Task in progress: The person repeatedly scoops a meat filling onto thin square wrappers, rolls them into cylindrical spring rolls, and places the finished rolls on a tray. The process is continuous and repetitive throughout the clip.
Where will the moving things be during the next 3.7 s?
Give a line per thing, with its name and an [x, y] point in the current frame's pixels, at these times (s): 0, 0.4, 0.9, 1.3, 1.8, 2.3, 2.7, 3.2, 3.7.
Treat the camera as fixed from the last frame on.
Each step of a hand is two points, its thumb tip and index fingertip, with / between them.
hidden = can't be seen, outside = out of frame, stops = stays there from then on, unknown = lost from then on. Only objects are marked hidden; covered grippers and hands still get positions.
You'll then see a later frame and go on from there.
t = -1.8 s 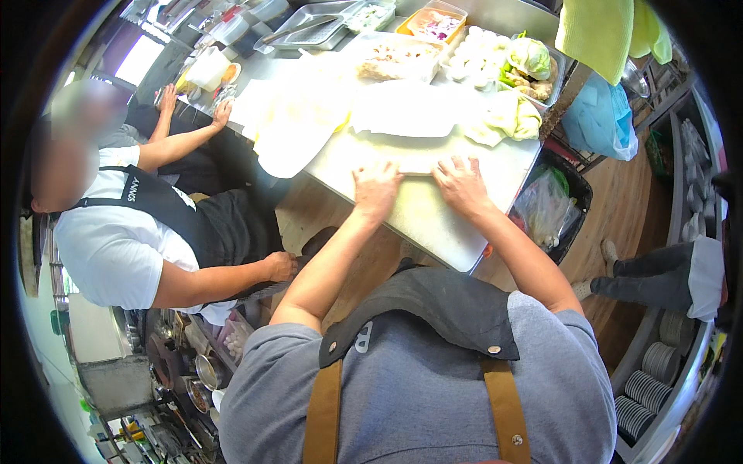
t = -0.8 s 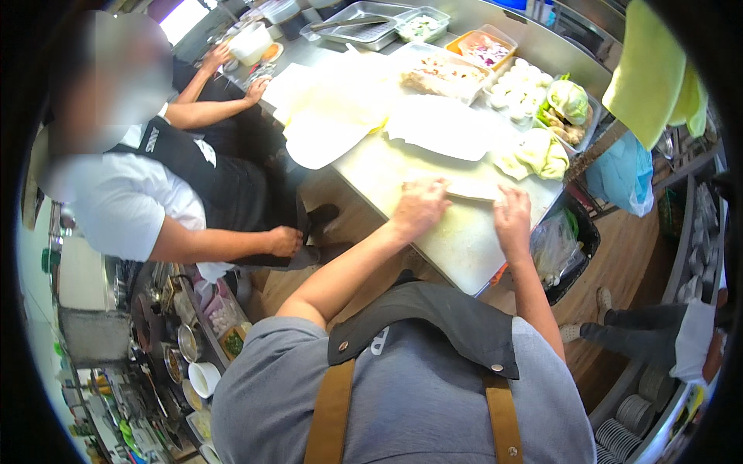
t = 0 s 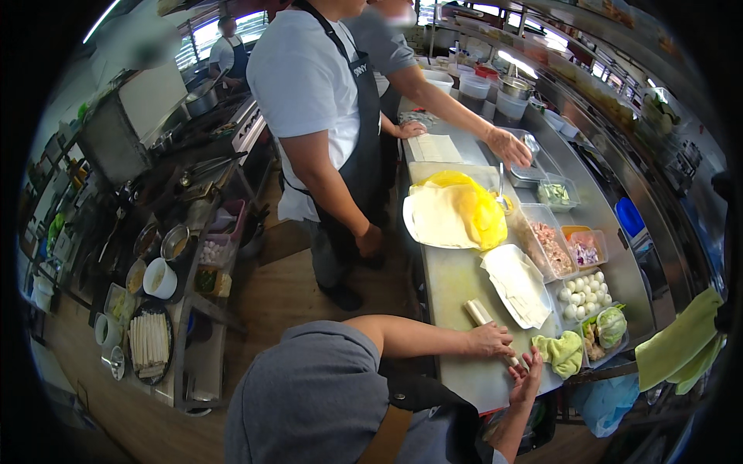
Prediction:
left hand: [500, 353]/[511, 355] [499, 356]/[507, 356] [512, 309]/[517, 293] [501, 202]/[505, 199] [496, 210]/[494, 210] [506, 160]/[511, 172] [531, 310]/[519, 318] [498, 368]/[508, 352] [492, 363]/[508, 341]
right hand: [539, 356]/[535, 348] [540, 356]/[531, 351] [533, 363]/[530, 357] [527, 369]/[524, 362] [524, 369]/[522, 363] [523, 367]/[520, 364] [540, 369]/[533, 359] stops

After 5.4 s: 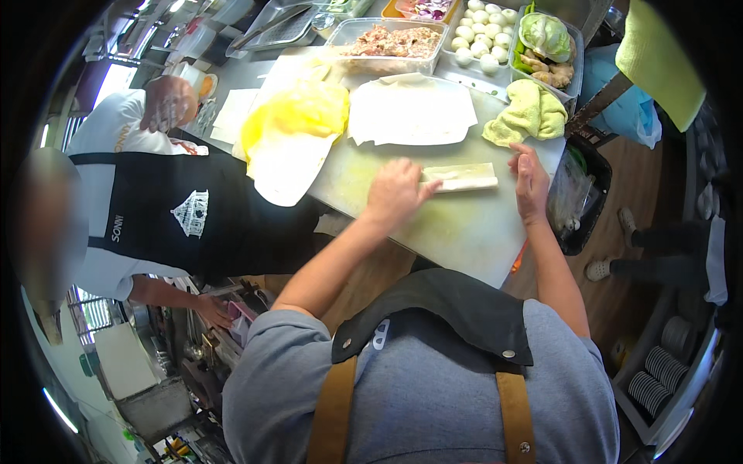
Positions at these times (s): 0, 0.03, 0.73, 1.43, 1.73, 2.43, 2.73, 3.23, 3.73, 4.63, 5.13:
rolled spring roll: [447, 179] [448, 178] [445, 179] [435, 175] [432, 165] [434, 165] [429, 179] [450, 182] [437, 180] [433, 186] [363, 220]
left hand: [425, 171]/[410, 162] [437, 192]/[418, 177] [418, 196]/[400, 174] [426, 181]/[424, 173] [422, 173]/[419, 168] [430, 170]/[423, 161] [423, 171]/[419, 185] [430, 195]/[424, 179] [413, 192]/[410, 176] [453, 147]/[445, 160] [357, 199]/[355, 201]
right hand: [521, 156]/[510, 147] [521, 156]/[510, 148] [492, 161]/[490, 146] [458, 182]/[449, 171] [451, 168]/[445, 160] [442, 164]/[439, 149] [443, 171]/[441, 162] [479, 191]/[481, 183] [470, 182]/[466, 169] [452, 200]/[454, 184] [459, 231]/[451, 211]

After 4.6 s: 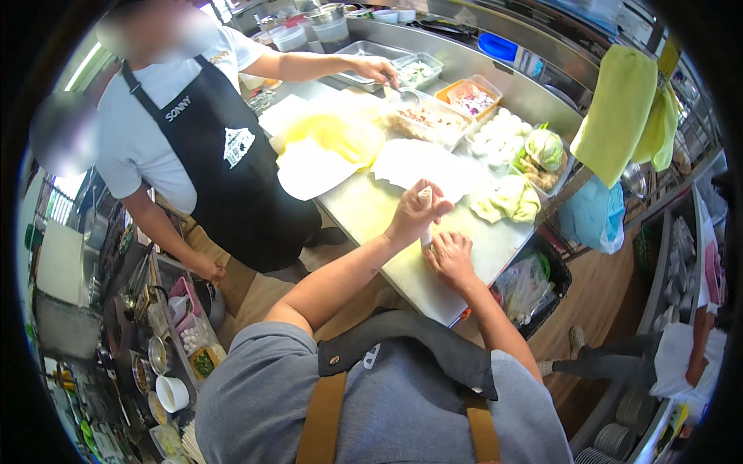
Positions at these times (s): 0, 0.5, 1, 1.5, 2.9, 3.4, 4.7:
rolled spring roll: [425, 216] [354, 238] [264, 368] [206, 426] hidden hidden hidden
left hand: [448, 196]/[439, 204] [355, 220]/[351, 222] [261, 364]/[257, 358] [209, 426]/[202, 422] [234, 366]/[222, 357] [325, 202]/[322, 198] [318, 157]/[315, 156]
right hand: [427, 253]/[433, 242] [427, 272]/[426, 254] [304, 318]/[295, 308] [239, 383]/[232, 382] [310, 337]/[306, 328] [454, 243]/[455, 233] [452, 248]/[450, 245]

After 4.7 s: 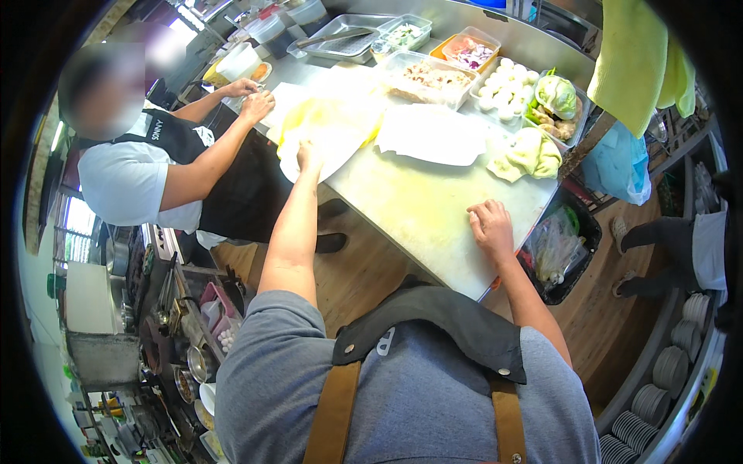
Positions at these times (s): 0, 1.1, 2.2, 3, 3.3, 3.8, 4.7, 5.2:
large square wrapper: [327, 142] [447, 208] [456, 205] stops
small wrapper strip: hidden hidden [434, 135] [486, 228] [453, 233] stops
left hand: [321, 139]/[318, 139] [423, 248]/[433, 232] [447, 151]/[445, 148] [473, 244]/[491, 211] [427, 222]/[436, 200] [411, 217]/[413, 202] [431, 90]/[420, 77] [426, 82]/[421, 81]
right hand: [474, 214]/[472, 211] [470, 216]/[473, 199] [482, 245]/[484, 240] [519, 216]/[522, 209] [500, 241]/[508, 237] [492, 246]/[491, 228] [512, 187]/[515, 181] [506, 191]/[511, 180]

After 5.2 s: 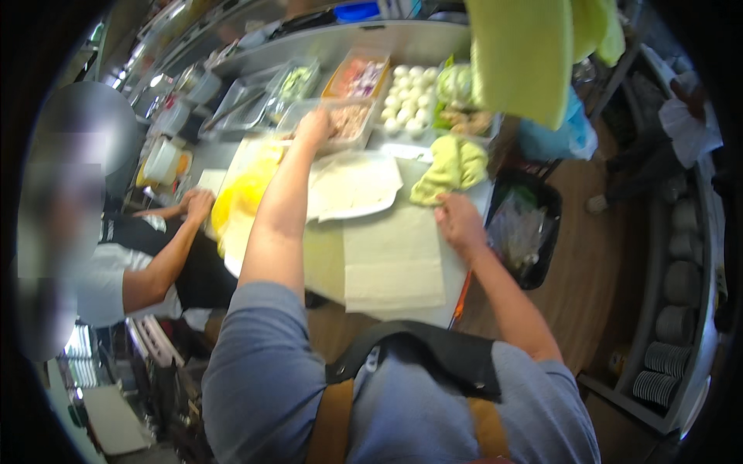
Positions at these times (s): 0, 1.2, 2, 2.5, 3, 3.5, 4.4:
left hand: [328, 125]/[323, 126] [326, 126]/[321, 125] [330, 120]/[327, 116] [319, 127]/[317, 126] [313, 127]/[308, 128] [326, 126]/[319, 120] [340, 127]/[324, 113]

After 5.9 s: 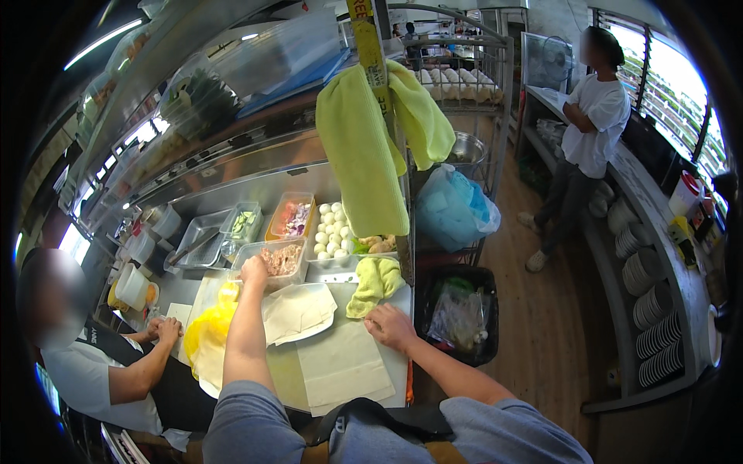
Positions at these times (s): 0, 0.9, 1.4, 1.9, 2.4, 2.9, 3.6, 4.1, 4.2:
portion of minced meat filling: hidden hidden hidden hidden hidden hidden [268, 263] [291, 320] [317, 356]
left hand: [267, 262]/[262, 266] [269, 276]/[261, 266] [265, 274]/[258, 261] [272, 273]/[258, 261] [270, 271]/[264, 251] [274, 269]/[269, 262] [273, 265]/[268, 264] [286, 322]/[298, 313] [314, 358]/[325, 347]

